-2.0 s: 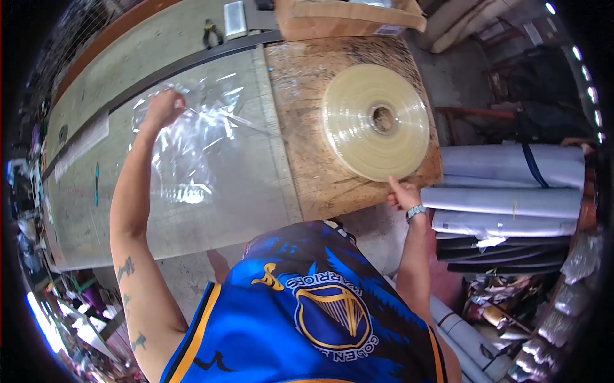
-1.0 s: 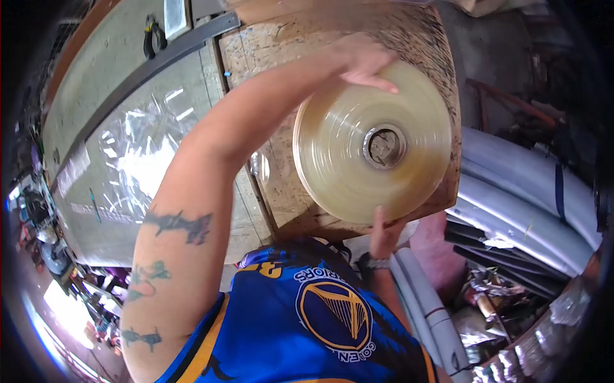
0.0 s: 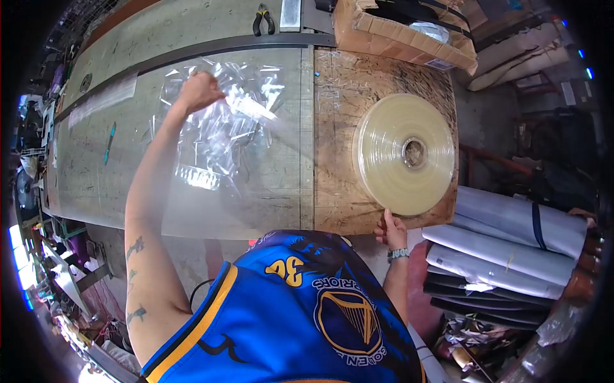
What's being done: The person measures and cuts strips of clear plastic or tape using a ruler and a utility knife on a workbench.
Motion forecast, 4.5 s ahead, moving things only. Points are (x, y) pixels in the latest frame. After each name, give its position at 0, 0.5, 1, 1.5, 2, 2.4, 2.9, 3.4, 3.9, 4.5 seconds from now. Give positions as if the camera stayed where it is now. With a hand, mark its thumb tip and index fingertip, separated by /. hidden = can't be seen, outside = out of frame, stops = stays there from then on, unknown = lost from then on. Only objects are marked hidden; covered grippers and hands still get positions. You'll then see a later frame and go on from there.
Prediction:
left hand: (222, 97)/(211, 92) (335, 116)/(322, 101) (396, 115)/(375, 104) (437, 117)/(434, 97) (310, 164)/(322, 151) (220, 99)/(224, 95) (195, 74)/(197, 55) (384, 123)/(365, 118) (436, 117)/(430, 103) (330, 168)/(327, 160)
right hand: (387, 208)/(383, 219) (444, 174)/(453, 179) (437, 178)/(443, 178) (396, 203)/(399, 210) (400, 197)/(402, 204) (399, 197)/(407, 200) (444, 196)/(448, 203) (440, 166)/(449, 167) (389, 205)/(398, 207) (387, 205)/(392, 207)

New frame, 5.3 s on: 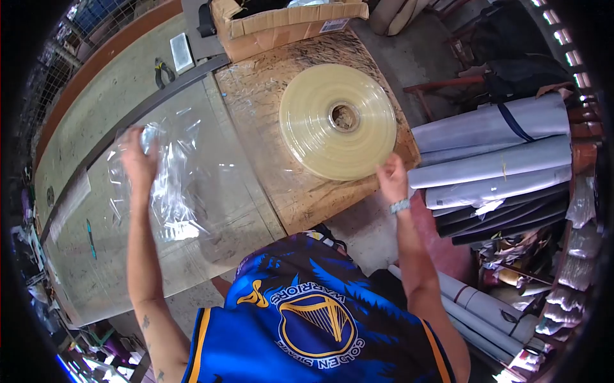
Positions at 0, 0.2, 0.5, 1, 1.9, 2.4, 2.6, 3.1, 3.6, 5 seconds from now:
loose crumpled clear plastic strip: (171, 180) (152, 175) (152, 175) (152, 175) (165, 178) (167, 181) (157, 171) stops
left hand: (154, 140)/(143, 128) (280, 121)/(261, 110) (304, 110)/(281, 114) (345, 81)/(339, 62) (221, 167)/(218, 162) (148, 138)/(143, 134) (233, 136)/(223, 125) (301, 102)/(279, 99) (358, 76)/(345, 63) (294, 104)/(270, 106)
right hand: (375, 166)/(389, 154) (383, 114)/(399, 105) (374, 99)/(385, 96) (357, 163)/(369, 164) (278, 205)/(277, 203) (255, 209)/(251, 195) (350, 142)/(350, 136) (376, 113)/(388, 107) (341, 179)/(360, 170) (366, 100)/(384, 93)

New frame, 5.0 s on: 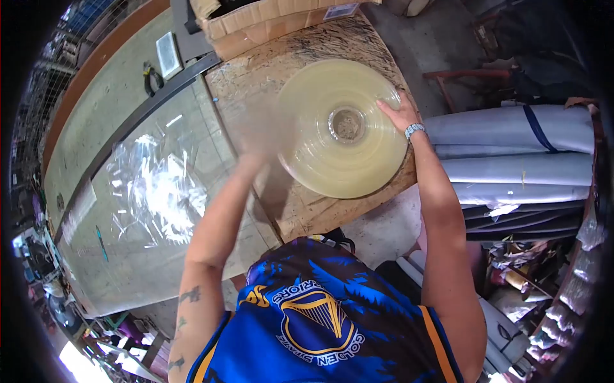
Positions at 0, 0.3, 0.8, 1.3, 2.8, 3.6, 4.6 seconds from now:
loose crumpled clear plastic strip: (156, 189) (156, 189) (156, 189) (161, 192) (156, 176) (152, 199) (160, 189)
left hand: (289, 115)/(264, 114) (314, 83)/(286, 80) (354, 82)/(339, 63) (198, 171)/(198, 159) (355, 75)/(344, 58) (204, 207)/(198, 200) (289, 132)/(267, 134)
right hand: (377, 103)/(399, 92) (388, 129)/(406, 124) (347, 186)/(361, 184) (353, 187)/(361, 186) (360, 180)/(373, 180) (348, 190)/(348, 193) (378, 102)/(398, 87)

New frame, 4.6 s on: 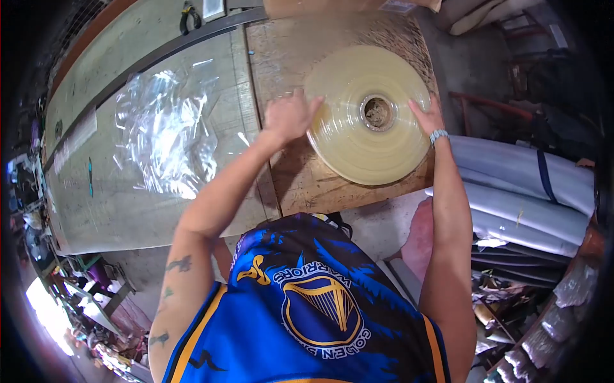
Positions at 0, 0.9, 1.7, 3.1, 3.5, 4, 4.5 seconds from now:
loose crumpled clear plastic strip: (168, 134) (168, 134) (172, 138) (169, 113) (162, 131) (172, 135) (163, 141)
left hand: (322, 102)/(297, 98) (332, 74)/(313, 46) (140, 125)/(128, 130) (378, 72)/(379, 48) (268, 126)/(266, 118) (143, 120)/(136, 120) (282, 102)/(262, 88)
right hand: (410, 101)/(431, 93) (370, 172)/(380, 176) (377, 177)/(386, 178) (366, 167)/(378, 174) (368, 166)/(372, 177) (368, 173)/(374, 179) (423, 123)/(440, 123)

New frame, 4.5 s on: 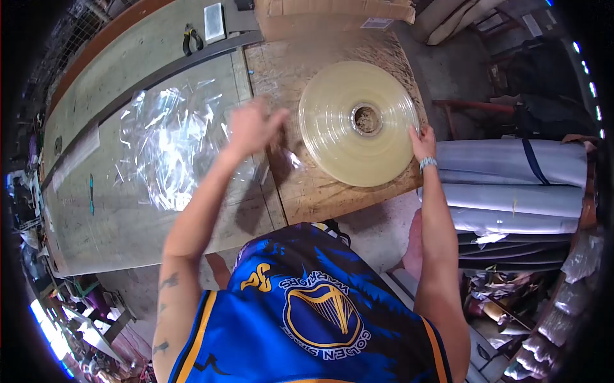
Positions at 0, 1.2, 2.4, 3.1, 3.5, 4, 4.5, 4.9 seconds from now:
loose crumpled clear plastic strip: (175, 148) (177, 140) (173, 137) (173, 137) (173, 137) (174, 151) (156, 161) (144, 181)
left hand: (285, 112)/(265, 101) (289, 148)/(282, 121) (313, 115)/(290, 106) (378, 85)/(377, 65) (328, 112)/(313, 89) (210, 138)/(210, 136) (203, 168)/(198, 157) (176, 272)/(171, 267)
right hand: (410, 126)/(426, 125) (361, 167)/(378, 170) (408, 121)/(424, 117) (375, 173)/(386, 174) (353, 179)/(356, 183) (353, 173)/(352, 183) (334, 236)/(338, 239) (296, 247)/(302, 247)

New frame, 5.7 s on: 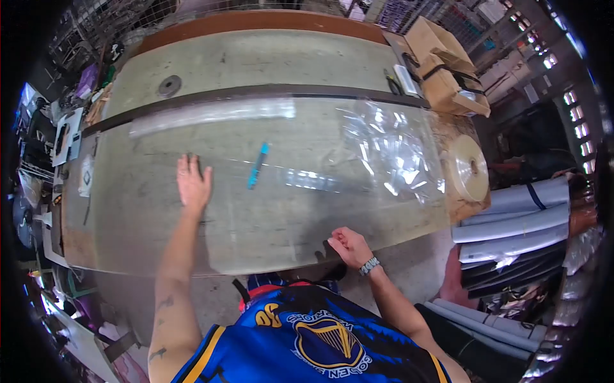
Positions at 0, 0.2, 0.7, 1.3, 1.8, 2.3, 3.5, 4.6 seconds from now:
teal utility knife: (258, 166) (258, 166) (258, 166) (258, 166) (258, 166) (258, 166) (255, 156) (241, 144)
stack of cut clear plastic strips: (213, 113) (213, 113) (204, 118) (204, 124) (205, 124) (217, 122) (213, 113) (213, 113)
left hand: (206, 170)/(193, 156) (212, 174)/(196, 154) (178, 134)/(179, 99) (181, 132)/(177, 106) (155, 135)/(150, 112) (154, 137)/(150, 113) (181, 217)/(170, 195) (145, 214)/(134, 202)
right hand: (330, 241)/(334, 236) (276, 212)/(280, 198) (231, 123)/(237, 88) (231, 124)/(232, 98) (230, 125)/(233, 101) (234, 123)/(248, 95) (268, 168)/(266, 163) (242, 217)/(246, 194)

